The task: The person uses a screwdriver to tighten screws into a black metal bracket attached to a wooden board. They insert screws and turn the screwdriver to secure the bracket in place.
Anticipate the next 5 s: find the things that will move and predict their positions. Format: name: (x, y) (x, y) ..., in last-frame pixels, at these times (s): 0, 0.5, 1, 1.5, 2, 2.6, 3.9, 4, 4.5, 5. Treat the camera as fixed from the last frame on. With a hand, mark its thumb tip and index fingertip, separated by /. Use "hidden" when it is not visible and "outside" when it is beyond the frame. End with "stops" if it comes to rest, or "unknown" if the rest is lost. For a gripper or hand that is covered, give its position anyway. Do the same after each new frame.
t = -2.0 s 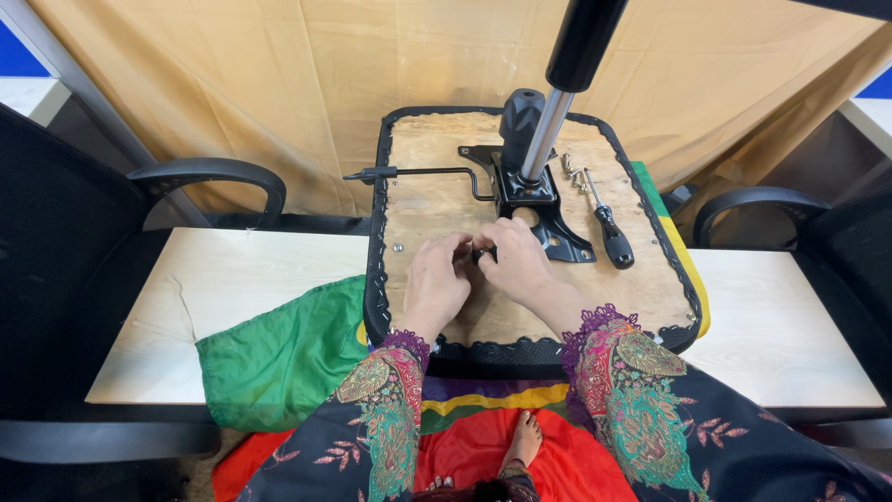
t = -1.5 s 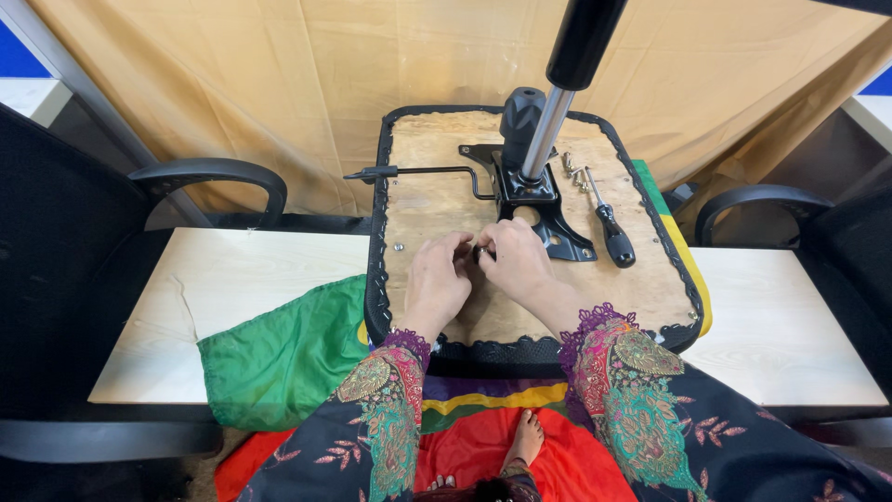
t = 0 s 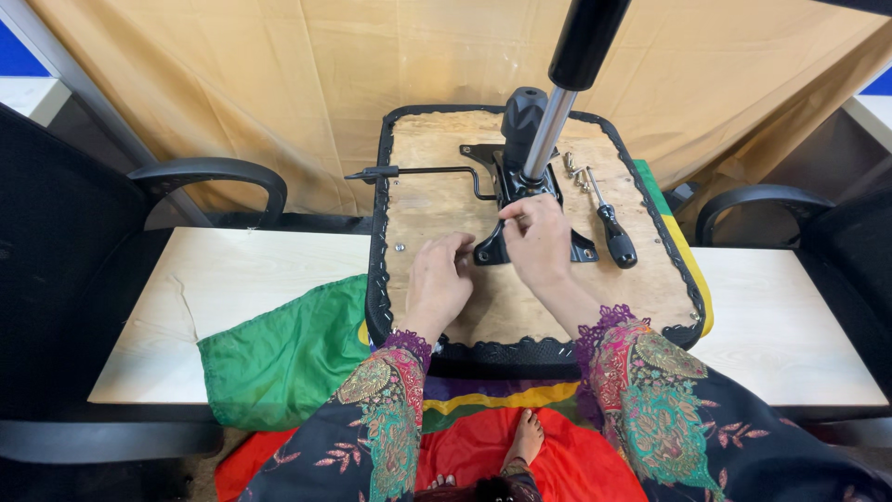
black-handled screwdriver: (610, 224) (610, 224) (610, 224) (610, 224) (635, 212) (643, 229) (481, 202) (461, 201) (429, 202) (421, 202)
small metal screw: (503, 220) (551, 201) (586, 187) (584, 189) stops
left hand: (459, 264)/(470, 240) (470, 268)/(471, 244) (474, 270)/(474, 244) (475, 272)/(474, 245) (477, 273)/(476, 247) (478, 275)/(476, 249) (414, 261)/(402, 240) stops
right hand: (510, 221)/(507, 217) (588, 214)/(588, 205) (603, 198)/(599, 191) (601, 207)/(596, 185) (635, 223)/(636, 208) (650, 247)/(657, 220) (479, 181)/(507, 152) (459, 187)/(484, 154) (429, 185)/(451, 134) (417, 187)/(437, 130)

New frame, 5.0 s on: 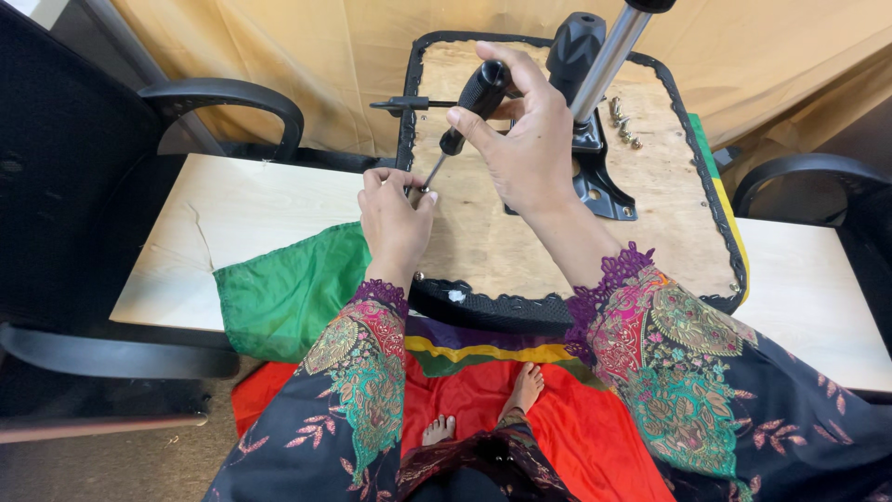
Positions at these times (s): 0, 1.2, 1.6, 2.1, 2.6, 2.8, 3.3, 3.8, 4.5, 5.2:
black-handled screwdriver: (461, 125) (429, 117) (428, 119) (427, 122) (422, 126) (420, 124) (425, 127) (435, 126) stops
right hand: (450, 116)/(480, 45) (437, 84)/(419, 45) (430, 90)/(419, 50) (429, 89)/(417, 57) (421, 93)/(412, 61) (430, 90)/(411, 58) (433, 96)/(412, 70) (435, 97)/(420, 71) (431, 120)/(427, 53) (429, 100)/(426, 66)

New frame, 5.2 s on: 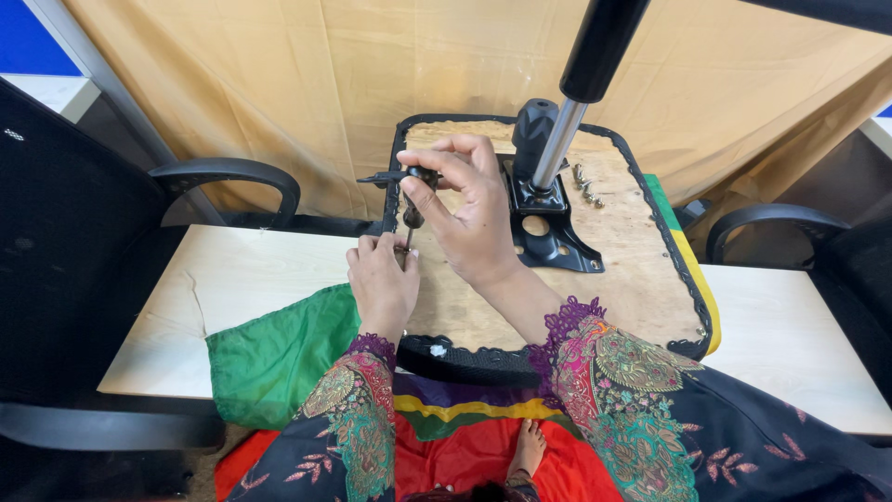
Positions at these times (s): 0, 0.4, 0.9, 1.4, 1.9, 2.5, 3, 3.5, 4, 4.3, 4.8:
right hand: (409, 183)/(406, 157) (425, 175)/(406, 156) (426, 175)/(409, 151) (420, 177)/(402, 156) (412, 179)/(396, 158) (422, 176)/(403, 153) (418, 179)/(401, 159) (416, 180)/(405, 159) (408, 191)/(398, 166) (400, 195)/(397, 169) (412, 186)/(400, 165)

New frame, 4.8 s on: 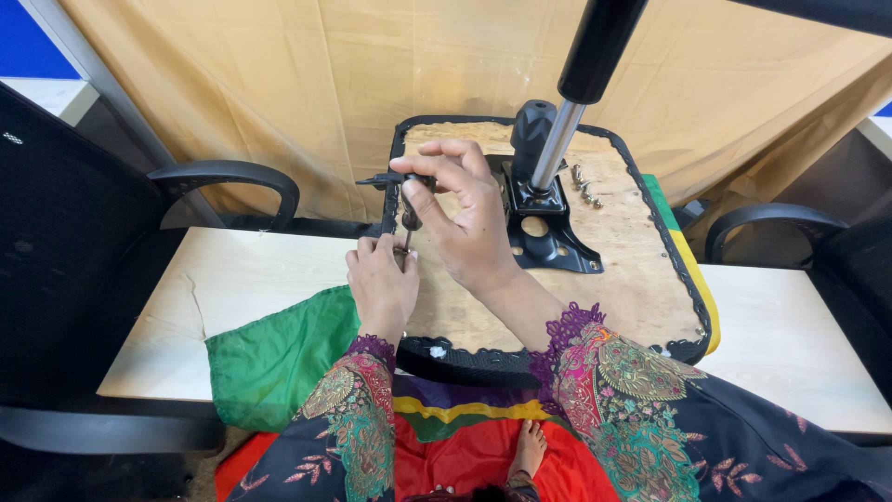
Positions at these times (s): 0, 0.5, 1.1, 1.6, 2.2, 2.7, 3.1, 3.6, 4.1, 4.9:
right hand: (410, 188)/(398, 168) (406, 188)/(392, 165) (397, 197)/(382, 177) (406, 183)/(386, 168) (415, 176)/(395, 162) (420, 171)/(404, 153) (408, 177)/(403, 160) (406, 182)/(402, 164) stops

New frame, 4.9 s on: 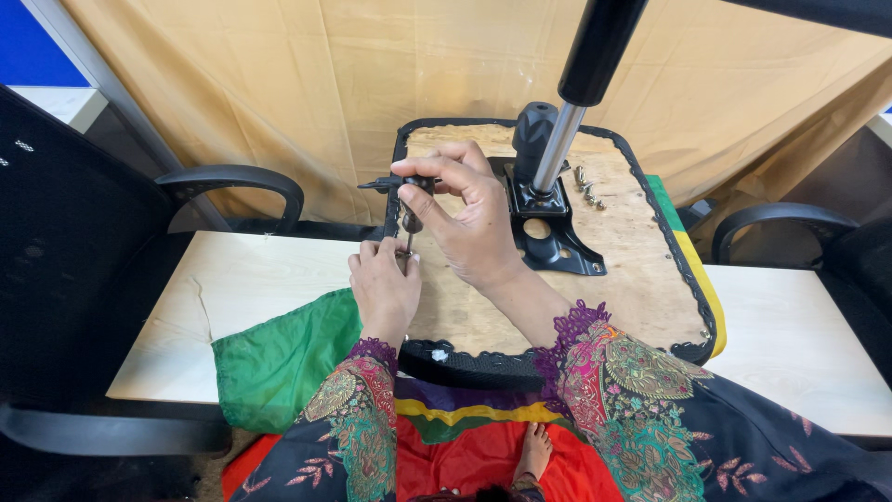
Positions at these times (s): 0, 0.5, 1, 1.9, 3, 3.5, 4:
right hand: (407, 190)/(400, 168) (407, 191)/(401, 171) (410, 189)/(399, 170) (417, 186)/(401, 163) (408, 193)/(403, 164) (395, 213)/(393, 174) (408, 198)/(402, 162)

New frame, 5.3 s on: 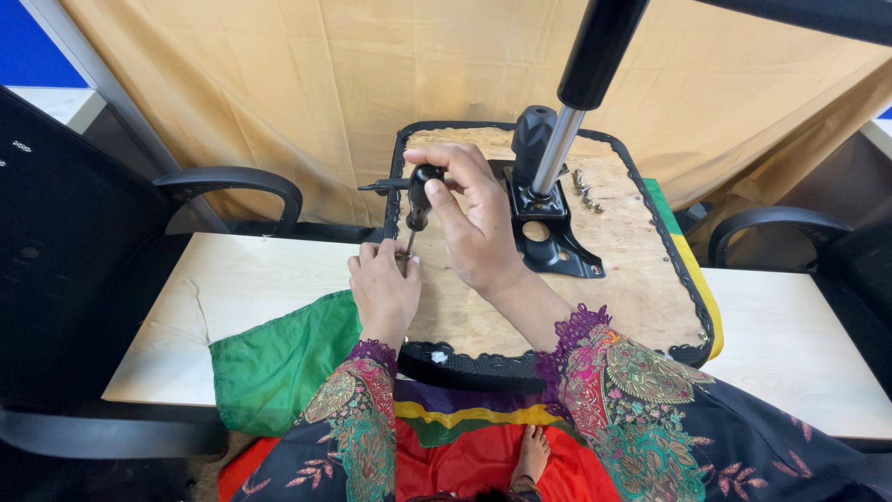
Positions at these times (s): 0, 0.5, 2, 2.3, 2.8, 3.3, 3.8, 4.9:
right hand: (429, 185)/(410, 163) (418, 191)/(401, 170) (408, 194)/(399, 166) (421, 188)/(402, 165) (419, 188)/(405, 165) (413, 191)/(403, 165) stops

